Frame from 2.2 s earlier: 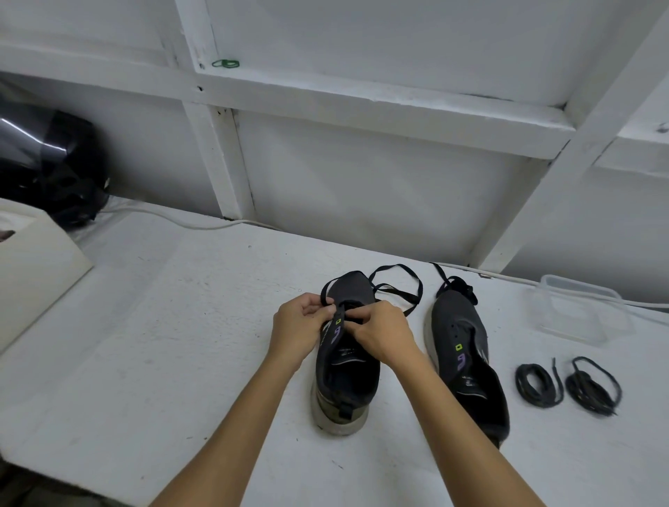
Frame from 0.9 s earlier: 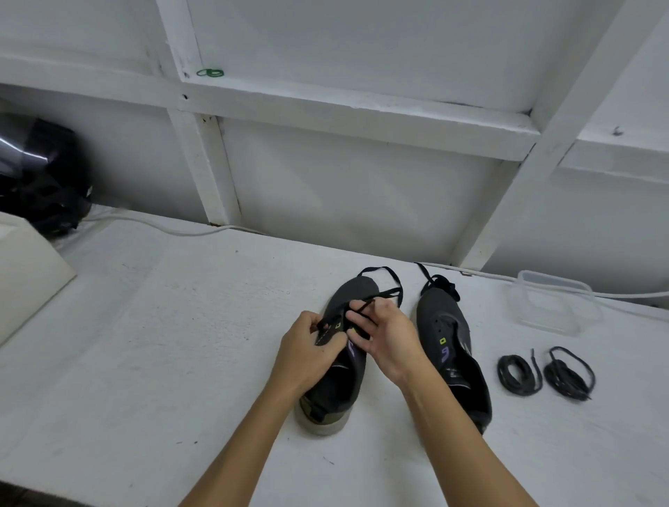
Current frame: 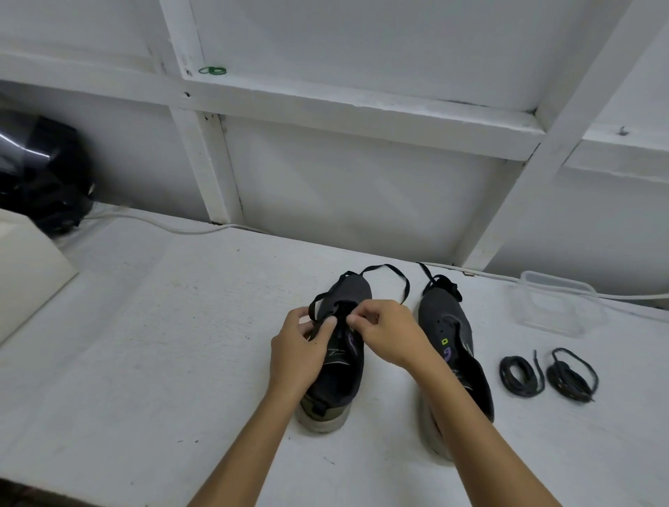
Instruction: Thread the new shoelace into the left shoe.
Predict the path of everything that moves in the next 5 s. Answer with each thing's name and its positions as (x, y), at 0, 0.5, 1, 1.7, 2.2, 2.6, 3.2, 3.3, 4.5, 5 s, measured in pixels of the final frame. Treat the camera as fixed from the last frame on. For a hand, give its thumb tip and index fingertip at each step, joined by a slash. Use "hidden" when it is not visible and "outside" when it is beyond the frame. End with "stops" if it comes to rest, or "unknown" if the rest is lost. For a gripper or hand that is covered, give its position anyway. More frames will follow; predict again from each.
flat black shoelace: (385, 268) (364, 284) (372, 299) (385, 305) (378, 303) (375, 303) (378, 305) (401, 287) (380, 281) (332, 270)
left hand: (333, 317)/(314, 308) (320, 317)/(331, 346) (315, 319)/(324, 339) (335, 276)/(340, 283) (322, 313)/(327, 316) (337, 321)/(337, 319) (331, 319)/(324, 304) (330, 319)/(325, 305) (335, 323)/(325, 308) (301, 273)/(306, 283)
right hand: (351, 317)/(351, 325) (377, 280)/(374, 291) (354, 325)/(353, 331) (356, 326)/(355, 336) (358, 320)/(356, 331) (358, 314)/(356, 329) (352, 331)/(362, 344) (353, 313)/(357, 331) (403, 256)/(395, 269) (371, 259)/(364, 254)

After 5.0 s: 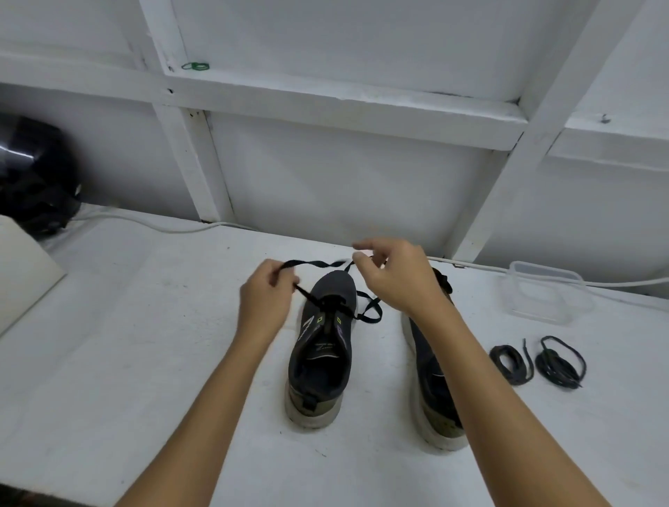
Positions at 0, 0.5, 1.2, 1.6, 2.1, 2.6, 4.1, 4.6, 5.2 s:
flat black shoelace: (319, 264) (300, 308) (346, 284) (357, 285) (344, 268) (336, 264) (286, 265) stops
left hand: (289, 268)/(294, 278) (222, 313)/(204, 298) (313, 284)/(313, 289) (364, 287)/(370, 271) (318, 278)/(319, 249) (291, 252)/(292, 254) (325, 303)/(326, 295) (328, 300)/(328, 293) (318, 299)/(321, 304)
right hand: (357, 252)/(350, 247) (357, 320)/(356, 321) (382, 289)/(381, 299) (367, 278)/(369, 291) (374, 279)/(373, 287) (390, 284)/(382, 291) (338, 294)/(335, 299) (337, 298)/(334, 305) (330, 299)/(346, 305)

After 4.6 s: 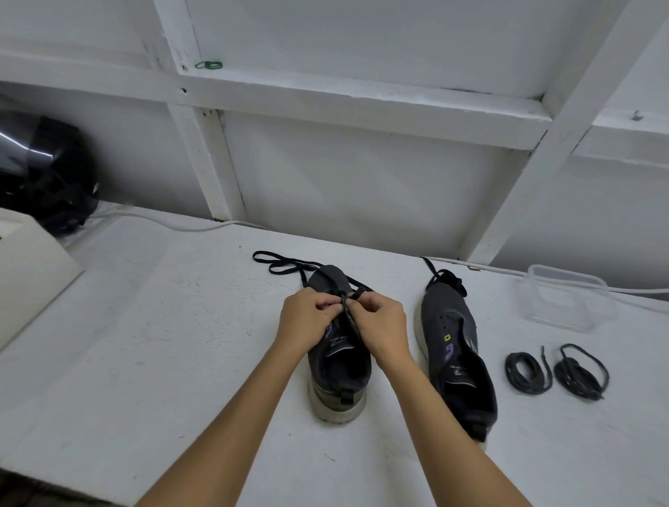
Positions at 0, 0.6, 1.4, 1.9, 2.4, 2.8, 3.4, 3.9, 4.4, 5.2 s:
dark gray sneaker: (338, 345) (337, 344) (338, 344) (338, 345) (338, 345) (339, 346) (345, 343) (354, 347) (333, 353) (335, 352)
flat black shoelace: (297, 266) (298, 265) (295, 266) (356, 283) (308, 264) (364, 281) (313, 277) (318, 276) (324, 254) (357, 283)
left hand: (339, 302)/(339, 295) (329, 301)/(331, 305) (330, 303)/(319, 285) (333, 310)/(313, 287) (336, 313)/(320, 287) (337, 316)/(321, 290) (343, 316)/(326, 291) (350, 319)/(336, 291) (317, 269)/(307, 274) (345, 250)/(346, 251)
right hand: (348, 299)/(345, 307) (342, 301)/(358, 307) (343, 294)/(335, 298) (379, 245)/(368, 256) (350, 296)/(361, 313) (412, 223)/(401, 237) (368, 272)/(364, 291) (391, 300)/(379, 306) (338, 310)/(354, 327) (348, 307)/(359, 332)

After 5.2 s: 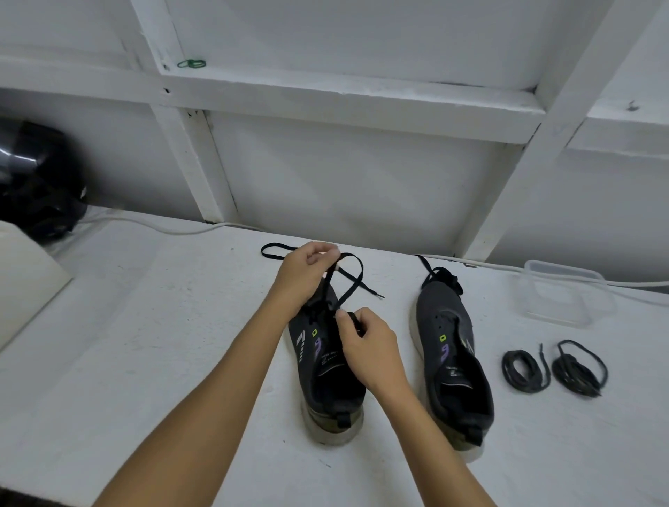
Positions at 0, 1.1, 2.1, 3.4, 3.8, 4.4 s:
flat black shoelace: (349, 284) (350, 295) (355, 292) (341, 280) (369, 290) (356, 294)
left hand: (337, 252)/(338, 252) (314, 320)/(302, 292) (318, 311)/(310, 300) (330, 330)/(329, 317) (313, 301)/(305, 313) (316, 285)/(304, 294)
right hand: (341, 310)/(352, 335) (404, 210)/(403, 239) (379, 280)/(383, 280) (344, 284)/(338, 297) (411, 276)/(404, 281) (356, 325)/(355, 332)

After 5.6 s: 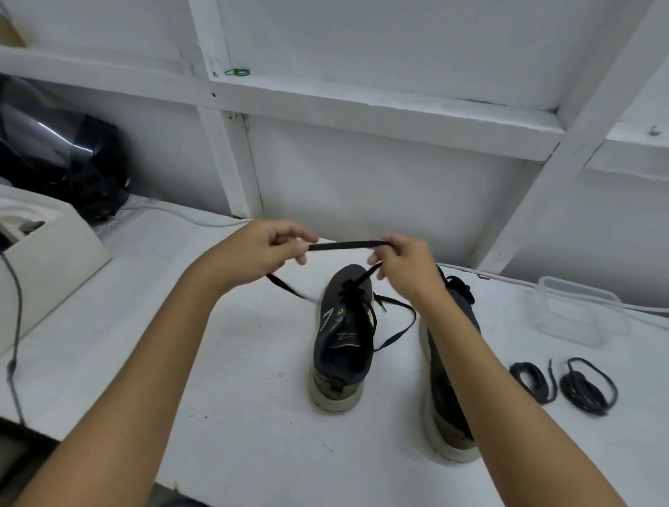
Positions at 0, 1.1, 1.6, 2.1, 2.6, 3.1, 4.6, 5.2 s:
flat black shoelace: (350, 246) (369, 273) (367, 273) (368, 273) (368, 273) (368, 273) (330, 291) (312, 287)
left hand: (303, 245)/(316, 244) (314, 283)/(321, 283) (326, 302)/(327, 295) (327, 303)/(330, 296) (330, 302)/(334, 293) (333, 304)/(339, 295) (351, 237)/(363, 239) (281, 239)/(290, 240)
right hand: (383, 250)/(368, 248) (354, 315)/(344, 316) (339, 311)/(334, 308) (340, 312)/(334, 310) (340, 311)/(334, 308) (341, 312)/(335, 307) (347, 305)/(343, 307) (349, 304)/(345, 308)

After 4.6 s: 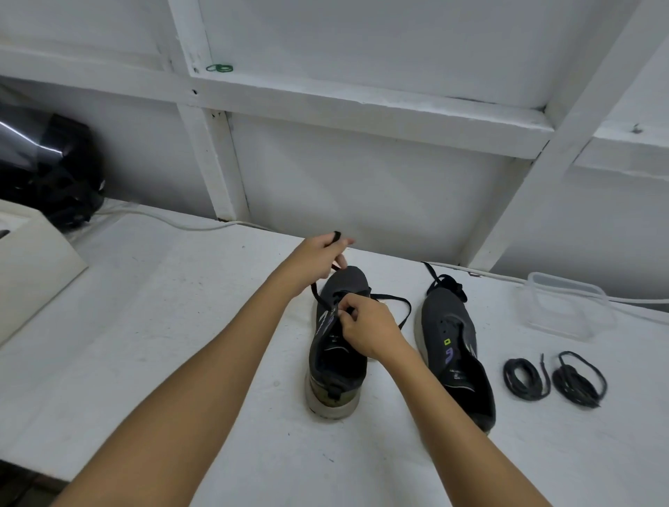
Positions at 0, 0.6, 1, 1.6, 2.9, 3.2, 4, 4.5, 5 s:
flat black shoelace: (324, 295) (306, 292) (301, 291) (305, 280) (350, 302) (367, 292) (350, 299) (375, 289) (363, 293)
left hand: (344, 239)/(356, 241) (272, 243)/(281, 243) (304, 311)/(268, 297) (319, 313)/(320, 344) (316, 313)/(318, 345) (324, 314)/(320, 343) (330, 316)/(338, 328) (326, 315)/(334, 311) (336, 271)/(336, 284)
right hand: (341, 308)/(338, 311) (343, 308)/(339, 311) (345, 308)/(342, 313) (360, 301)/(357, 309) (350, 289)/(351, 302) (388, 261)/(380, 268) (354, 305)/(350, 307) (401, 243)/(393, 262) (351, 249)/(344, 246)

